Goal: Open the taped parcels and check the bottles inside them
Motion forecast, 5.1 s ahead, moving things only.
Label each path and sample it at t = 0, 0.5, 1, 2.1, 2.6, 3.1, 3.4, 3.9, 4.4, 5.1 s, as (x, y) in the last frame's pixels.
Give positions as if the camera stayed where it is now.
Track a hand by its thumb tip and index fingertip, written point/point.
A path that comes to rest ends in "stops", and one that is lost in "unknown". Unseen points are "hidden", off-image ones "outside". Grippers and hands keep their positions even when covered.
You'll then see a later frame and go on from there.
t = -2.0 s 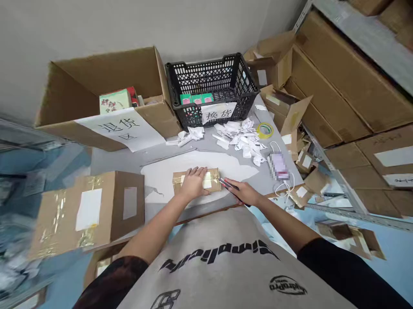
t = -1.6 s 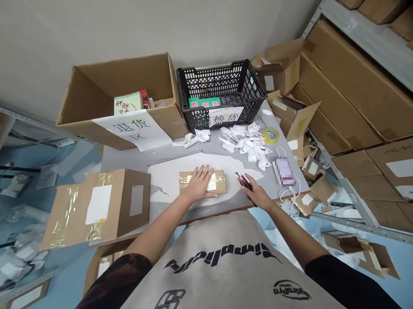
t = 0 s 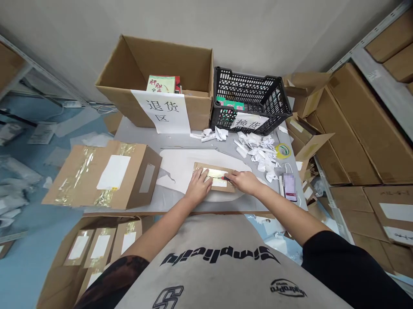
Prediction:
red and black utility knife: (231, 179) (237, 181) (255, 180) hidden (248, 193) (248, 193) (248, 193) (248, 193) hidden hidden
left hand: (211, 183)/(213, 180) (217, 192)/(213, 180) (216, 191)/(216, 177) (212, 189)/(217, 179) (211, 206)/(215, 206) (210, 197)/(214, 187) (210, 201)/(213, 177) (211, 201)/(215, 172) (207, 194)/(216, 168) (207, 193)/(210, 165)
right hand: (232, 181)/(226, 176) (244, 182)/(233, 177) (257, 183)/(250, 177) (220, 187)/(219, 170) (222, 178)/(217, 172) (228, 159)/(221, 155) (222, 176)/(221, 161) (223, 193)/(223, 161) (223, 203)/(221, 170) (226, 201)/(218, 172)

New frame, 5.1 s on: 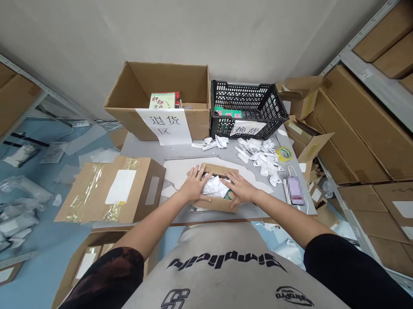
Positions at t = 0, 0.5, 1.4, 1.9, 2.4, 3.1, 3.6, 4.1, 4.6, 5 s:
green and pink product box: (226, 195) (226, 195) (226, 195) (226, 195) (226, 195) (226, 195) (216, 192) (220, 192) (218, 191) (216, 194)
crumpled white packing paper: (216, 186) (216, 186) (216, 186) (216, 186) (215, 185) (213, 174) (213, 177) (213, 185) stops
left hand: (211, 201)/(212, 173) (214, 204)/(216, 174) (217, 205)/(215, 175) (212, 204)/(215, 176) (215, 200)/(216, 177) (204, 181)/(213, 173) (207, 183)/(218, 177) (213, 200)/(214, 178) (211, 204)/(216, 175) (212, 205)/(215, 172)
right hand: (231, 208)/(221, 180) (227, 195)/(231, 176) (235, 205)/(234, 177) (230, 203)/(231, 176) (230, 195)/(224, 190) (222, 191)/(214, 176) (230, 194)/(228, 192) (235, 198)/(224, 183) (232, 196)/(225, 182) (232, 200)/(225, 178)

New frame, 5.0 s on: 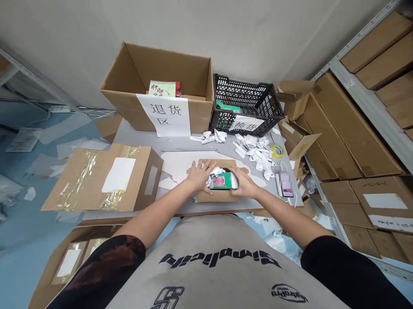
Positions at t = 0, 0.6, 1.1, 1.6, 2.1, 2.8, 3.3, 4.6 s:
green and pink product box: (222, 181) (255, 164) (245, 174) (220, 169) (202, 176) (198, 174) (199, 177) (203, 179)
cream bottle with steel lid: hidden hidden hidden hidden hidden (209, 179) (214, 184) (216, 186)
crumpled white packing paper: (214, 175) (216, 185) stops
left hand: (213, 195)/(216, 164) (212, 194)/(217, 164) (235, 180)/(241, 168) (210, 174)/(213, 155) (197, 180)/(200, 167) (199, 177)/(192, 164) (200, 181)/(197, 169) (200, 182)/(196, 166)
right hand: (233, 190)/(227, 169) (272, 169)/(281, 147) (267, 171)/(258, 144) (234, 181)/(230, 159) (210, 205)/(218, 174) (221, 190)/(217, 184) (214, 192)/(215, 175) (219, 193)/(216, 177)

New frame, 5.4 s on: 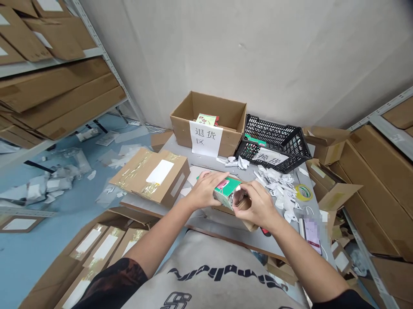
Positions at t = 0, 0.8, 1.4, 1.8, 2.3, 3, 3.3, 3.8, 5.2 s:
green and pink product box: (226, 190) (219, 182) (202, 180) (198, 191) (202, 189) stops
cream bottle with steel lid: (237, 197) (245, 189) (251, 185) (236, 197) (227, 188) (222, 187) (218, 185) (228, 191) (238, 195)
left hand: (222, 201)/(229, 175) (219, 195)/(221, 174) (208, 184)/(195, 168) (201, 188)/(196, 180) (229, 191)/(228, 181) (224, 193)/(219, 184) (215, 186)/(217, 179) (224, 192)/(225, 183) (236, 201)/(232, 190)
right hand: (239, 203)/(239, 189) (257, 206)/(263, 180) (271, 175)/(276, 165) (250, 181)/(253, 173) (238, 170)/(236, 161) (225, 187)/(227, 181) (225, 186)/(228, 181) (231, 190)/(236, 187) (241, 200)/(242, 193)

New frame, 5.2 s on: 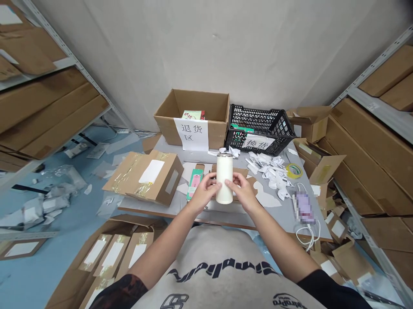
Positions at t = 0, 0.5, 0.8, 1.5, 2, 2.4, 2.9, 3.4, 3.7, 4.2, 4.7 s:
left hand: (221, 184)/(219, 175) (221, 181)/(221, 174) (225, 188)/(219, 175) (221, 187)/(217, 179) (221, 188)/(222, 180) (226, 193)/(218, 182) (219, 187)/(216, 176) (217, 185)/(215, 174) (224, 185)/(217, 171) (226, 186)/(223, 174) (194, 178)/(195, 176)

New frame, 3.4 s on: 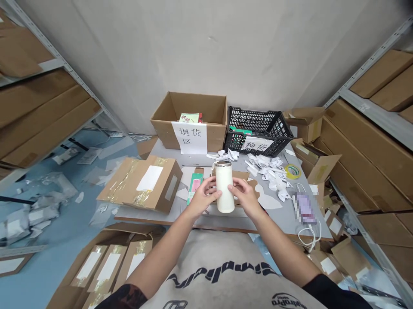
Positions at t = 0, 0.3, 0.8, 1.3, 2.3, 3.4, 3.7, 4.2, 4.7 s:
green and pink product box: (196, 186) (196, 186) (196, 186) (193, 188) (193, 176) (206, 199) (203, 202) (202, 201) (210, 193)
cream bottle with steel lid: (225, 187) (225, 184) (231, 185) (226, 186) (210, 200) (240, 167) (224, 168) (225, 175) (228, 170)
left hand: (221, 192)/(217, 179) (228, 191)/(220, 176) (230, 192)/(225, 179) (196, 183)/(196, 181) (189, 179)/(184, 166) (206, 215)/(204, 190) (205, 221)/(194, 183) (202, 215)/(200, 189) (211, 208)/(203, 173)
right hand: (230, 187)/(229, 180) (230, 187)/(233, 180) (234, 183)/(234, 176) (231, 182)/(231, 177) (210, 197)/(213, 189) (243, 170)/(244, 154) (227, 168)/(229, 154) (229, 165)/(216, 165) (241, 160)/(225, 162)

